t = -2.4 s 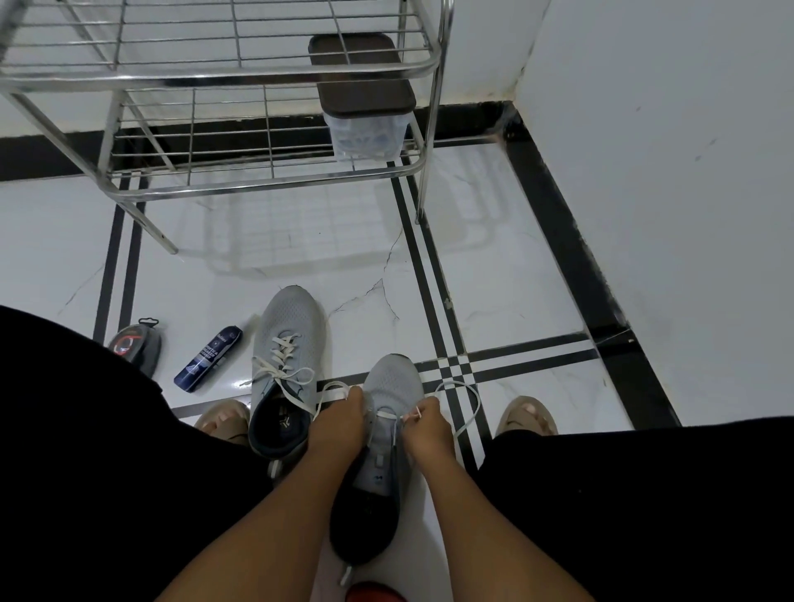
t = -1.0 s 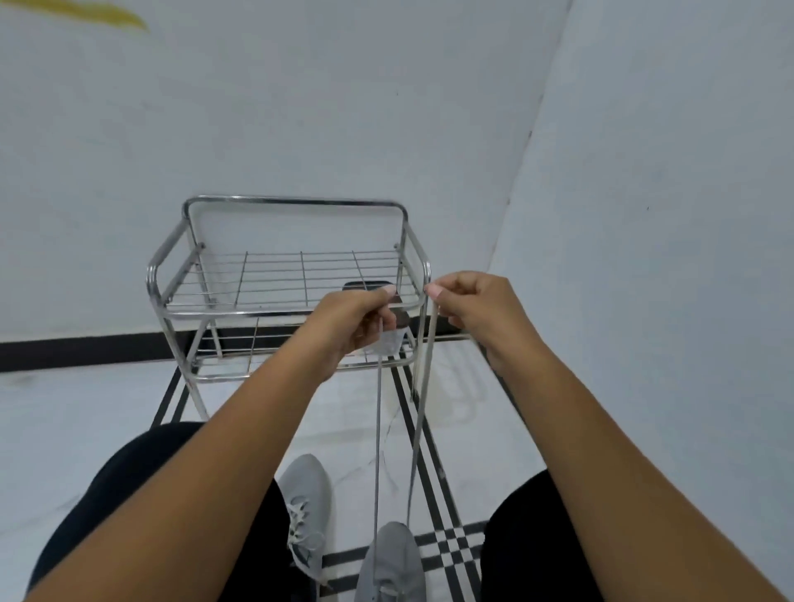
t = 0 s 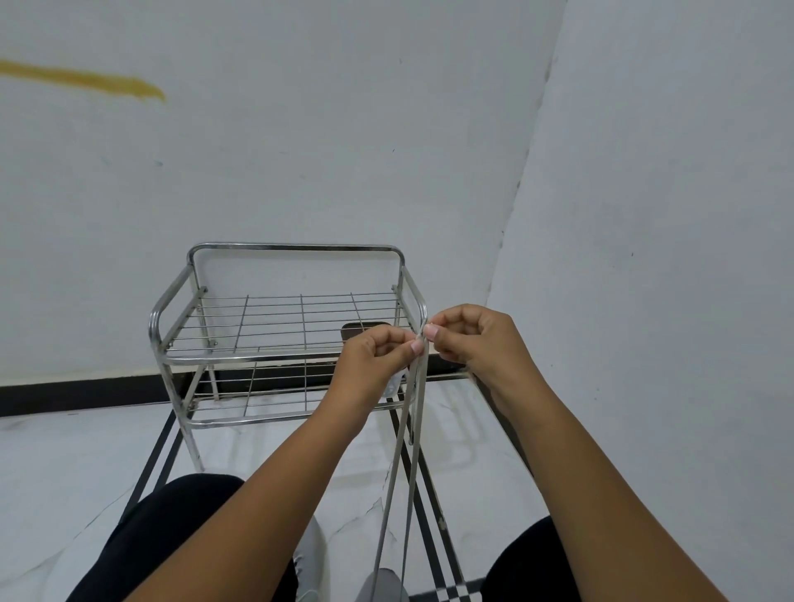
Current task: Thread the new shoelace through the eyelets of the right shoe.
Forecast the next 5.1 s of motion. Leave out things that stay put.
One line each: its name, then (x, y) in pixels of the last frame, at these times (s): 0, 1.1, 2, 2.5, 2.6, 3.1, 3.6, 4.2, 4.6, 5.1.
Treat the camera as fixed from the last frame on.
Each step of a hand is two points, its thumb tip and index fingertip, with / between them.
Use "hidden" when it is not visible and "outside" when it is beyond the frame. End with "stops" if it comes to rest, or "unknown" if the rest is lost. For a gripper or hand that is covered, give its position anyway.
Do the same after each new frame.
grey sneaker: (383, 588) (383, 588) (383, 588) (383, 588) (383, 588) outside outside outside outside outside
white shoelace: (403, 447) (401, 447) (399, 451) outside outside outside outside outside outside outside
left hand: (420, 346)/(418, 345) (424, 346)/(425, 346) (421, 344)/(419, 344) (352, 523)/(355, 529) (353, 579)/(344, 566) outside outside (252, 506)/(263, 503) outside outside
right hand: (424, 328)/(428, 327) (421, 325)/(420, 326) (418, 323)/(417, 328) (420, 548)/(411, 540) outside outside outside outside outside outside

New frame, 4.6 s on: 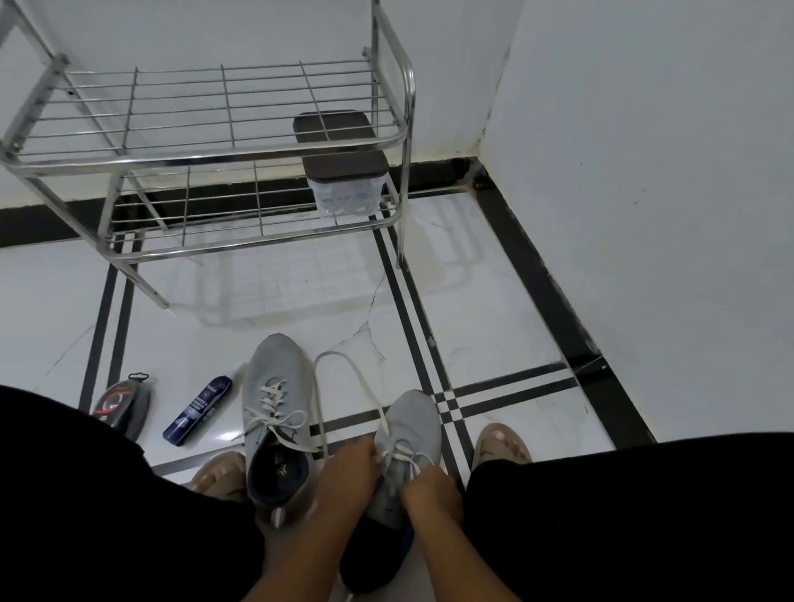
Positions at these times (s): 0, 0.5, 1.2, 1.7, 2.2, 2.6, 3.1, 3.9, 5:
white shoelace: (397, 449) (399, 454) (385, 448) (386, 439) (375, 395) (368, 407) (349, 417) (384, 446) (355, 404)
left hand: (379, 452)/(374, 453) (361, 432)/(361, 440) (370, 448)/(362, 449) (388, 407)/(390, 426) (376, 386)/(385, 407) (321, 433)/(330, 453) (379, 340)/(401, 347) (388, 427)/(388, 432) (391, 449)/(393, 445)
right hand: (420, 462)/(422, 467) (428, 466)/(429, 475) (430, 481)/(427, 477) (410, 432)/(411, 451) (422, 335)/(409, 332) (491, 311)/(490, 308) (392, 340)/(403, 344) (393, 472)/(397, 480) (404, 481)/(398, 479)

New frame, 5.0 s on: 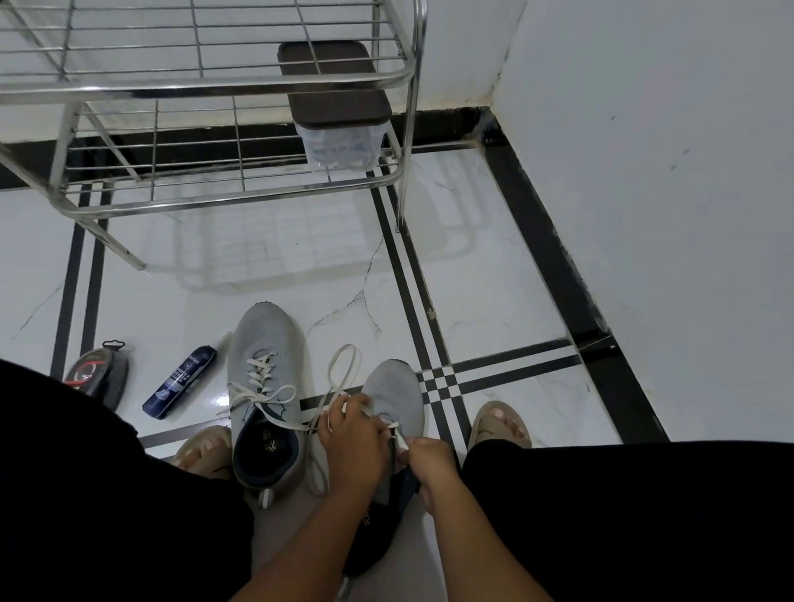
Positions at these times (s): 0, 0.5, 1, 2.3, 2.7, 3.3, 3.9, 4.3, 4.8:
grey sneaker: (390, 465) (391, 467) (379, 468) (371, 469) (370, 470) (368, 476) (363, 476) (363, 483) (373, 481)
white shoelace: (347, 379) (344, 380) (395, 434) (372, 424) (375, 425) (368, 427) (356, 432) (365, 431) (384, 437)
left hand: (385, 427)/(388, 422) (392, 433)/(392, 430) (368, 439)/(332, 405) (348, 423)/(341, 424) (347, 418)/(336, 414) (352, 449)/(358, 456) (354, 449)/(357, 455) (346, 447)/(353, 443) (348, 443)/(350, 446)
right hand: (398, 457)/(391, 455) (400, 439)/(394, 438) (588, 357)/(573, 347) (403, 433)/(398, 438) (423, 409)/(426, 412) (388, 433)/(387, 446) (377, 439)/(372, 441) (380, 436)/(377, 425) (384, 490)/(398, 473)

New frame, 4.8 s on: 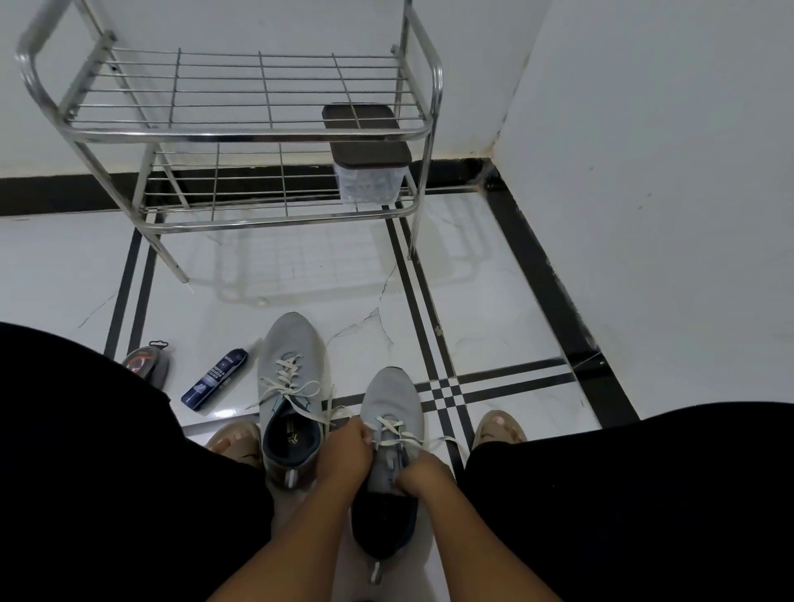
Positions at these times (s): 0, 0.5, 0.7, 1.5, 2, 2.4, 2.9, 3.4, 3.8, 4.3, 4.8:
white shoelace: (396, 432) (368, 424) (390, 427) (391, 422) (385, 423) (387, 424) (394, 387) (392, 378) (381, 421) (387, 420) (396, 423)
left hand: (364, 436)/(365, 438) (224, 289)/(237, 288) (371, 391)/(368, 400) (376, 423)/(370, 428) (365, 423)/(365, 430) (390, 404)/(385, 409) (382, 393)/(390, 407) (336, 399)/(333, 393) (389, 353)/(399, 362) (397, 395)/(393, 401) (385, 432)/(391, 439)
right hand: (395, 480)/(407, 469) (415, 449)/(417, 449) (414, 448)/(415, 447) (420, 445)/(416, 446) (413, 437)/(411, 440) (415, 402)/(414, 423) (425, 355)/(417, 359) (461, 329)/(462, 323) (418, 336)/(418, 340) (422, 403)/(413, 412) (407, 447)/(402, 446)

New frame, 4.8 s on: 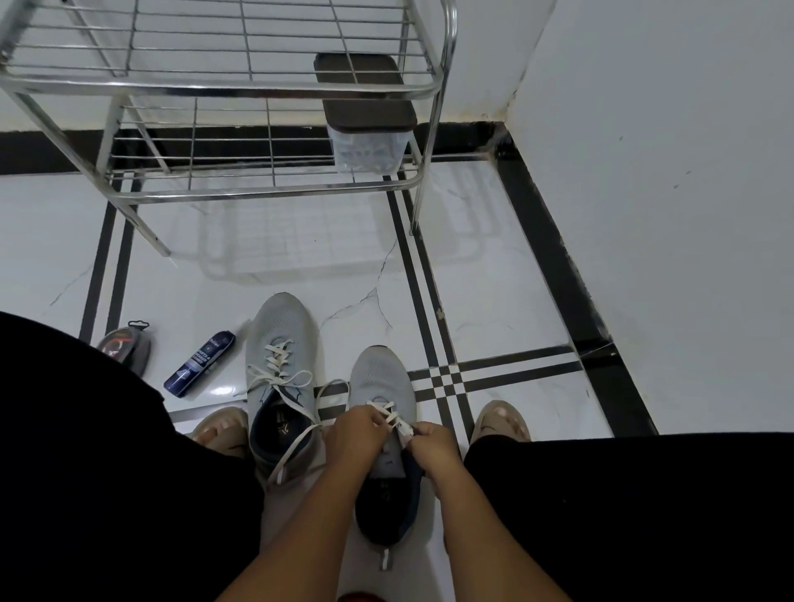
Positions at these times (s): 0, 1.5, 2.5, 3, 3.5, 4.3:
left hand: (380, 426)/(386, 434) (379, 426)/(345, 409) (359, 423)/(354, 426) (378, 419)/(350, 416) (359, 440)/(362, 438) (357, 438)/(355, 441)
right hand: (403, 441)/(397, 438) (511, 364)/(504, 352) (403, 431)/(397, 436) (438, 395)/(444, 390) (384, 441)/(368, 445) (399, 425)/(406, 415)

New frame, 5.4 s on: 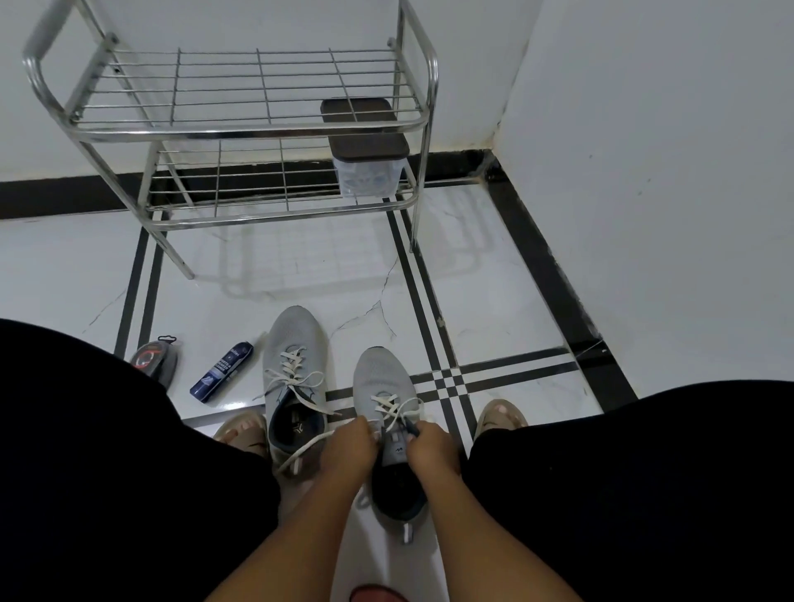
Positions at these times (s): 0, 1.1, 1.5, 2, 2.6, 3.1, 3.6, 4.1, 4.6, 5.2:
white shoelace: (390, 411) (382, 411) (379, 394) (376, 370) (384, 407) (385, 400) (383, 401) (381, 400) (378, 395) (393, 407)
left hand: (370, 434)/(367, 443) (364, 416)/(353, 428) (384, 349)/(396, 350) (334, 348)/(331, 355) (398, 376)/(403, 382) (390, 415)/(388, 425) (382, 416)/(386, 423) (386, 414)/(388, 419) (393, 411)/(390, 405) (366, 428)/(355, 425)
right hand: (414, 434)/(411, 432) (411, 428)/(407, 433) (384, 379)/(376, 376) (434, 380)/(435, 394) (407, 375)/(405, 373) (414, 432)/(404, 428) (415, 431)/(402, 423) (415, 428)/(403, 420) (406, 417)/(400, 416) (547, 315)/(543, 314)

